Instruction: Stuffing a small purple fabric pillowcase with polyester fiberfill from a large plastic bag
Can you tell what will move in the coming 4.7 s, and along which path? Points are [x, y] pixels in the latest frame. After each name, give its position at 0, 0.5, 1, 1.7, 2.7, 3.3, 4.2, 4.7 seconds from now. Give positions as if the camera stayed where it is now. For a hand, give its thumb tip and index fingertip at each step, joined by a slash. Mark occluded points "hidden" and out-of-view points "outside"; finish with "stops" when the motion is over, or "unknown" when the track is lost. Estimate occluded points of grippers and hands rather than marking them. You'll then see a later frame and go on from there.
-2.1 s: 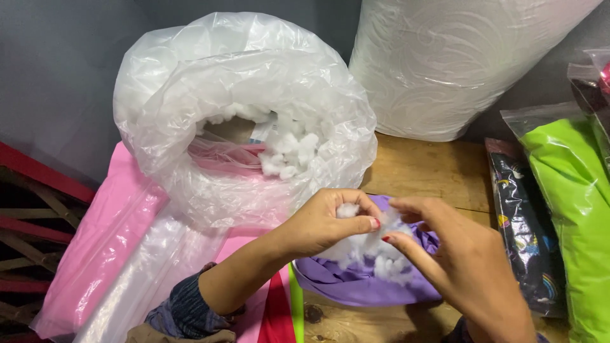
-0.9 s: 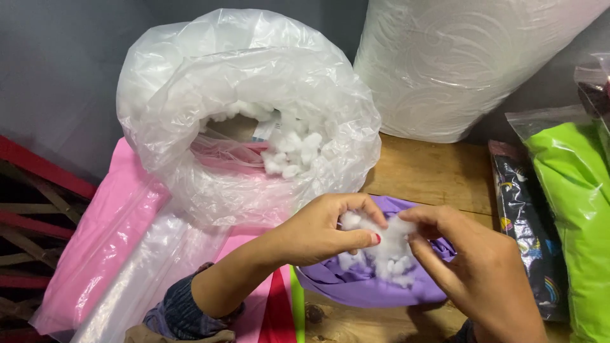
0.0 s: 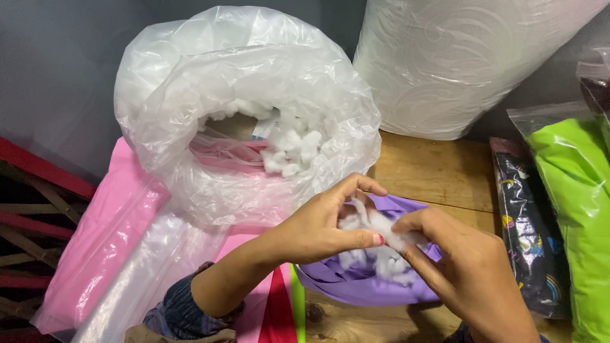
small clump of white fiberfill: [381, 227] [389, 227] [374, 226] [388, 249] [349, 241] [349, 241] hidden hidden
large clump of white fiberfill: [290, 150] [290, 150] [290, 150] [290, 150] [287, 152] [306, 148] [304, 168] [304, 168]
left hand: [380, 242]/[384, 199] [356, 220]/[364, 209] [379, 242]/[382, 223] [384, 270]/[373, 249] [287, 167]/[286, 157] [302, 163]/[311, 149] [376, 227]/[382, 190] [353, 234]/[358, 228]
right hand: [400, 248]/[400, 236] [466, 237]/[469, 226] [388, 246]/[389, 220] [400, 285]/[391, 245] [303, 160]/[291, 136] [306, 172]/[308, 123] [394, 231]/[392, 210] [434, 249]/[424, 237]

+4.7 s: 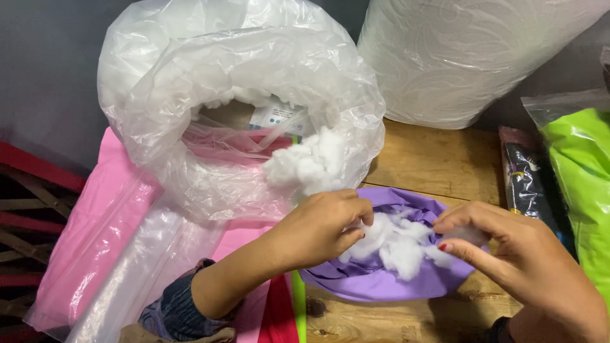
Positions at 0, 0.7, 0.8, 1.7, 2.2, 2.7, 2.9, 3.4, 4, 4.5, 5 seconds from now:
large clump of white fiberfill: [307, 162] [307, 162] [319, 156] [366, 186] [396, 198] [381, 197] [392, 203] [392, 231] [409, 232] [411, 222] [402, 234]
left hand: [358, 232]/[363, 226] [342, 221]/[343, 207] [319, 196]/[319, 162] [341, 198]/[350, 179] [349, 185]/[345, 191] [365, 196]/[361, 210] [358, 189]/[358, 199] [374, 236]/[361, 234] [339, 215]/[359, 194] [335, 197]/[344, 185] [375, 225]/[377, 222]
right hand: [444, 249]/[433, 236] [403, 234]/[401, 206] [392, 238]/[392, 209] [403, 191]/[402, 182] [526, 206]/[513, 178] [403, 216]/[415, 229] [446, 225]/[440, 237] [407, 261]/[406, 202] [498, 235]/[487, 237] [519, 264]/[500, 256] [441, 264]/[430, 222]

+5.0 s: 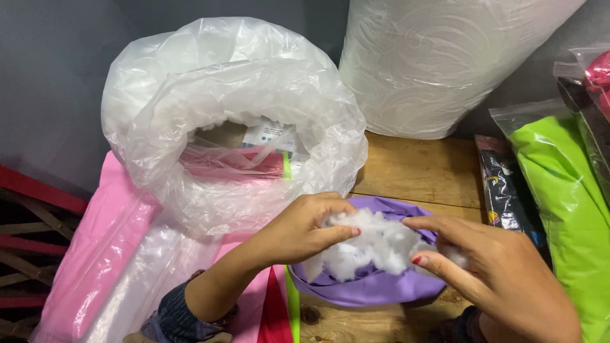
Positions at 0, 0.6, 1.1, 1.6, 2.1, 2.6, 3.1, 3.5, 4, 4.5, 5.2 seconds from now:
large clump of white fiberfill: [379, 238] [369, 232] [398, 244] [373, 246] [386, 245] [379, 247] [362, 234] [374, 235] [390, 255] [392, 252] [400, 257]
left hand: [358, 232]/[360, 229] [346, 232]/[340, 226] [315, 200]/[312, 193] [362, 240]/[370, 230] [345, 228]/[344, 225] [363, 241]/[360, 217] [355, 225]/[353, 222] [323, 201]/[324, 203] [356, 258]/[365, 234] [370, 261]/[370, 237] [379, 270]/[382, 229]
right hand: [417, 264]/[407, 227] [399, 240]/[403, 240] [474, 263]/[459, 263] [393, 270]/[387, 228] [437, 260]/[441, 261] [409, 258]/[410, 256] [384, 248]/[391, 250] [450, 257]/[430, 250] [416, 273]/[405, 229] [415, 250]/[410, 245] [415, 239]/[410, 245]

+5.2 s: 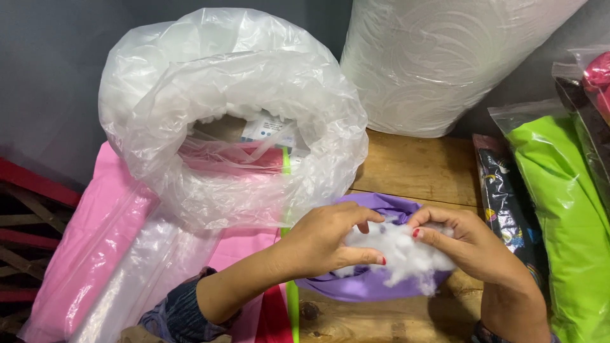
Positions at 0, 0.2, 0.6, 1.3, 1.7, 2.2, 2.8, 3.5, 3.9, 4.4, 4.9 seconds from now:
large clump of white fiberfill: [400, 250] [401, 251] [383, 239] [373, 240] [377, 241] [368, 243] [367, 247] [367, 248] [369, 249] [378, 227] [384, 233]
left hand: [381, 262]/[383, 222] [387, 263]/[389, 224] [367, 226]/[365, 230] [374, 232]/[350, 242] [354, 219]/[340, 223] [351, 236]/[349, 198] [341, 252]/[341, 253] [375, 215]/[377, 198] [354, 237]/[374, 205] [387, 245]/[392, 198] [372, 219]/[373, 214]
right hand: [415, 233]/[409, 238] [403, 236]/[396, 238] [386, 261]/[394, 224] [384, 253]/[378, 248] [493, 304]/[481, 299] [384, 256]/[393, 255] [383, 255]/[376, 232] [367, 265]/[371, 249] [371, 247]/[383, 243] [386, 244]/[391, 227] [431, 239]/[428, 234]

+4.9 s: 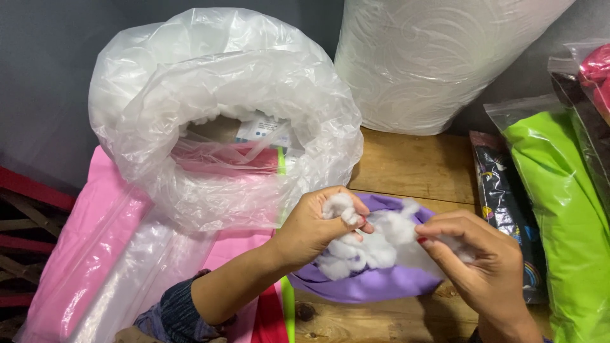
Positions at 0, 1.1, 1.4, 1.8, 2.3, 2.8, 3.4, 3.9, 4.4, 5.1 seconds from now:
large clump of white fiberfill: [376, 233] [369, 238] [364, 235] [378, 236] [375, 236] [375, 237] [376, 237] [378, 235] [373, 239] [373, 238]
left hand: [364, 219]/[365, 214] [364, 234]/[369, 227] [337, 219]/[352, 213] [358, 246]/[382, 205] [360, 225]/[380, 203] [367, 243]/[372, 222] [341, 201]/[340, 200] [356, 223]/[362, 207] [364, 232]/[359, 231] [352, 243]/[353, 226]
right hand: [423, 238]/[420, 234] [442, 256]/[442, 255] [515, 258]/[529, 255] [412, 253]/[414, 231] [396, 244]/[395, 236] [392, 243]/[390, 236] [454, 241]/[450, 240] [397, 253]/[401, 217] [393, 239]/[392, 236] [411, 238]/[408, 210]

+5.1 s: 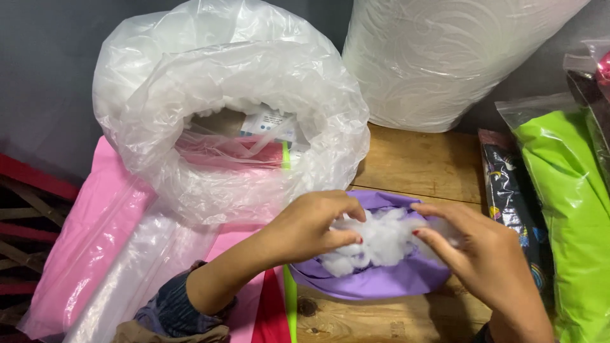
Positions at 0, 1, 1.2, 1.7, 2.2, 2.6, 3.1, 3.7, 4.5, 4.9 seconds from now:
large clump of white fiberfill: [379, 236] [382, 235] [385, 243] [381, 238] [368, 237] [369, 241] [372, 236] [410, 237] [391, 236] [387, 239]
left hand: [358, 241]/[360, 224] [350, 230]/[362, 212] [373, 247]/[372, 217] [363, 236]/[354, 236] [329, 238]/[327, 212] [351, 270]/[358, 243] [355, 260]/[357, 245] [394, 267]/[396, 212] [379, 234]/[382, 224] [373, 221]/[371, 221]
right hand: [419, 238]/[417, 210] [415, 241]/[415, 213] [382, 262]/[379, 224] [423, 244]/[418, 239] [398, 256]/[400, 230] [392, 262]/[377, 230] [388, 255]/[385, 226] [421, 236]/[411, 209] [405, 241]/[401, 224] [422, 237]/[420, 236]

